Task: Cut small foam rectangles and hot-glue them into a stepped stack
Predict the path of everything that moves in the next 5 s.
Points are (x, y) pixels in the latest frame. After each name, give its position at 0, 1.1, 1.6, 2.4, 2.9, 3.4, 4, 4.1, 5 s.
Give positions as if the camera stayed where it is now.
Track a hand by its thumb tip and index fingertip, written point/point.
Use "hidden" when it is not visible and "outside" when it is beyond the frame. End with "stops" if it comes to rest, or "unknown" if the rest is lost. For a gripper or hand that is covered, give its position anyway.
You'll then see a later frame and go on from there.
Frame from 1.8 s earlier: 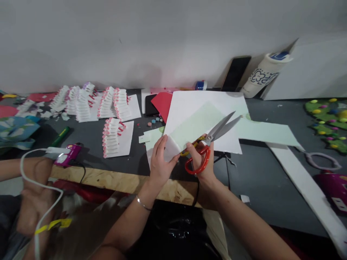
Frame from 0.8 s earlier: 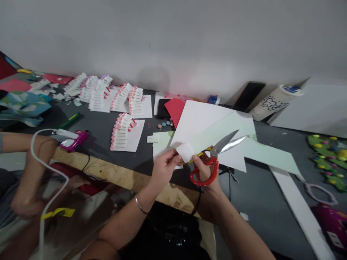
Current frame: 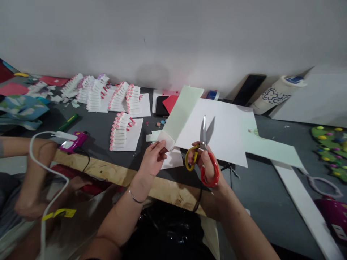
scissors with red and yellow handles: (203, 147) (211, 144) (212, 147) (194, 148) (193, 146) stops
pale green foam strip: (182, 112) (211, 126) (212, 131) (196, 105) (198, 109) (197, 110) (199, 112) (199, 112) (202, 115)
stack of small white foam rectangles: (166, 140) (186, 146) (190, 150) (171, 126) (174, 129) (174, 130) (175, 132) (175, 132) (178, 135)
left hand: (168, 141)/(164, 144) (187, 149)/(185, 150) (191, 153)/(191, 152) (173, 127)/(173, 129) (174, 129)/(176, 130) (174, 131)/(176, 133) (176, 133)/(177, 136) (176, 133)/(178, 135) (179, 135)/(180, 135)
right hand: (203, 152)/(194, 147) (196, 148)/(197, 144) (199, 148)/(200, 148) (190, 158)/(190, 155) (190, 154)/(191, 153) stops

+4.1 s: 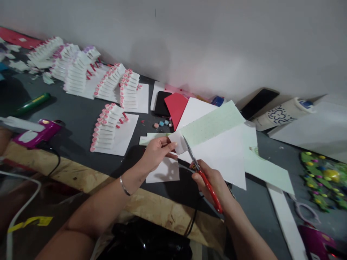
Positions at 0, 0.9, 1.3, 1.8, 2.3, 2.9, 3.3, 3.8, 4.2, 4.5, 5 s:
scissors with red and yellow handles: (196, 165) (196, 165) (197, 164) (196, 164) (187, 178) (186, 182) stops
pale green foam strip: (211, 124) (214, 129) (217, 130) (207, 133) (207, 135) (197, 138) (198, 143) (203, 143) (211, 143) (215, 151) (218, 156)
stack of small white foam rectangles: (178, 142) (181, 146) (182, 147) (182, 147) (166, 130) (173, 141) (177, 145) (178, 146) (180, 148) (182, 150) (184, 153)
left hand: (180, 144)/(180, 146) (182, 147)/(183, 145) (184, 149)/(184, 148) (184, 149)/(182, 150) (169, 133)/(166, 133) (176, 142)/(173, 140) (179, 147)/(176, 145) (179, 149)/(179, 147) (181, 151)/(182, 147) (184, 152)/(184, 150) (184, 154)/(186, 150)
right hand: (191, 172)/(191, 171) (190, 171)/(191, 170) (189, 170)/(191, 170) (189, 167)/(190, 170) (194, 198)/(186, 175) (199, 145)/(195, 130) (199, 149)/(198, 133) (200, 151)/(202, 136) (201, 155)/(203, 156) (197, 155)/(194, 160) (198, 159)/(194, 162)

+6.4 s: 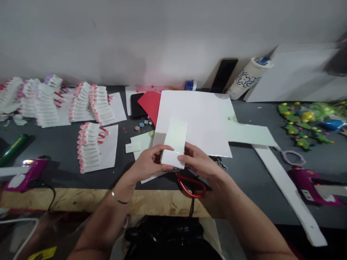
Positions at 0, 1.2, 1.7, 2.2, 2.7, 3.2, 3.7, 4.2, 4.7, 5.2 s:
scissors with red and yellow handles: (182, 179) (182, 179) (182, 179) (182, 179) (182, 179) (182, 179) (176, 171) (194, 174) (180, 161) (173, 157)
pale green foam strip: (176, 137) (167, 126) (168, 126) (171, 127) (193, 123) (196, 130) (168, 117) (163, 112) (172, 112) (178, 118)
stack of small white foam rectangles: (172, 160) (169, 151) (170, 151) (170, 153) (180, 146) (171, 147) (150, 138) (143, 136) (145, 138) (151, 141)
left hand: (174, 170)/(173, 152) (169, 150)/(169, 147) (169, 150)/(170, 148) (171, 153)/(168, 147) (174, 160)/(168, 142) (173, 154)/(170, 147) (151, 140)/(147, 141) (144, 138)/(142, 139) (145, 142)/(146, 134) (152, 145)/(151, 138)
right hand: (176, 159)/(170, 148) (174, 163)/(174, 140) (175, 160)/(172, 145) (176, 157)/(177, 145) (183, 147)/(184, 146) (175, 153)/(180, 151) (188, 177)/(185, 170) (197, 182)/(194, 169) (178, 172)/(178, 159) (169, 170)/(169, 157)

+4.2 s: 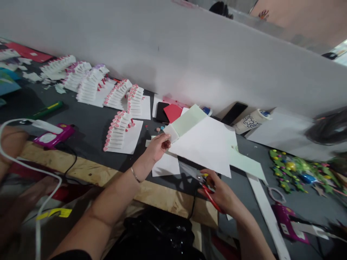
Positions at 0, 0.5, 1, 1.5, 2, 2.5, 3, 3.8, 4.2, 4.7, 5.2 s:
scissors with red and yellow handles: (201, 179) (195, 162) (192, 157) (191, 158) (193, 159) (193, 160) (193, 159) (183, 175) stops
pale green foam strip: (188, 121) (197, 123) (200, 130) (201, 133) (202, 133) (202, 134) (205, 138) (202, 142) (195, 144) (200, 146) (205, 150)
stack of small white foam rectangles: (171, 134) (175, 135) (179, 139) (180, 141) (181, 141) (182, 143) (184, 145) (167, 130) (176, 140) (182, 145) (185, 145)
left hand: (172, 135)/(168, 136) (176, 138)/(174, 132) (180, 142)/(178, 137) (182, 143)/(179, 138) (183, 144)/(180, 140) (184, 145)/(182, 141) (187, 148)/(183, 146) (169, 133)/(163, 134) (177, 142)/(175, 140) (184, 148)/(181, 143) (188, 149)/(184, 143)
right hand: (201, 187)/(199, 175) (191, 171)/(190, 162) (187, 166)/(185, 158) (190, 168)/(185, 164) (189, 168)/(186, 161) (188, 167)/(186, 164) (187, 164)/(186, 162) (198, 164)/(192, 158) (192, 151)/(192, 138) (197, 152)/(209, 135) (197, 150)/(192, 155)

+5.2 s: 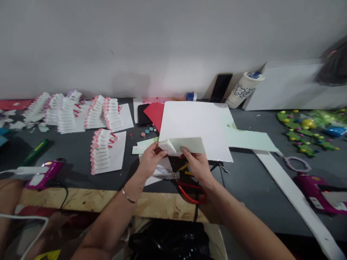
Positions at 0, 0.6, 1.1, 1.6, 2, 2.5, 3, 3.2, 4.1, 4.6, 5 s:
scissors with red and yellow handles: (177, 176) (177, 176) (177, 176) (177, 176) (177, 176) (177, 176) (177, 176) (177, 176) (178, 176) (206, 177) (186, 161)
pale green foam strip: (188, 146) (189, 152) (186, 147) (189, 142) (188, 143) (192, 142) (175, 133) (180, 138) (168, 132) (161, 129) (163, 130)
stack of small white foam rectangles: (167, 147) (169, 149) (170, 149) (176, 150) (173, 152) (174, 150) (168, 151) (174, 155) (156, 145) (150, 142) (151, 144)
left hand: (169, 151)/(166, 145) (170, 154)/(170, 148) (171, 155)/(171, 149) (182, 169)/(169, 138) (178, 161)/(172, 140) (178, 163)/(168, 138) (168, 149)/(169, 148) (171, 152)/(172, 151) (156, 143)/(156, 141) (149, 142)/(150, 137) (151, 143)/(151, 138)
right hand: (181, 148)/(180, 154) (181, 153)/(179, 153) (173, 158)/(174, 154) (179, 152)/(182, 153) (175, 155)/(179, 151) (177, 155)/(180, 150) (173, 166)/(174, 144) (177, 166)/(170, 143) (196, 188)/(185, 174) (208, 194)/(203, 175) (183, 171)/(184, 162)

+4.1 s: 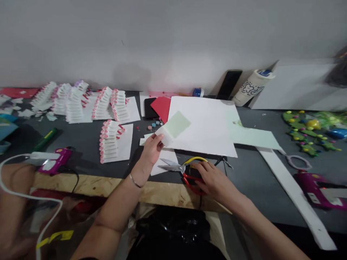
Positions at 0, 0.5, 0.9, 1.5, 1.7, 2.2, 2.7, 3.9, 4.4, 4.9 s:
scissors with red and yellow handles: (183, 168) (210, 169) (192, 153) (205, 154) (203, 145) (191, 154) (204, 153) (200, 153) (205, 148) (200, 157)
pale green foam strip: (177, 125) (170, 121) (174, 122) (178, 125) (185, 134) (185, 136) (195, 140) (195, 137) (200, 132) (180, 123)
stack of small white foam rectangles: (164, 136) (158, 134) (160, 135) (157, 140) (161, 147) (162, 149) (173, 144) (175, 149) (180, 142) (165, 137)
left hand: (164, 134)/(163, 133) (158, 133)/(158, 129) (160, 134)/(159, 130) (165, 141)/(160, 134) (172, 149)/(172, 143) (172, 149)/(177, 149) (174, 150)/(173, 137) (174, 153)/(179, 152) (175, 147)/(175, 137) (168, 139)/(168, 135)
right hand: (199, 179)/(189, 167) (212, 184)/(207, 167) (190, 163)/(190, 154) (206, 162)/(200, 155) (196, 154)/(194, 145) (180, 145)/(185, 136) (185, 147)/(198, 137) (182, 154)/(188, 143) (185, 149)/(201, 141) (191, 168)/(193, 156)

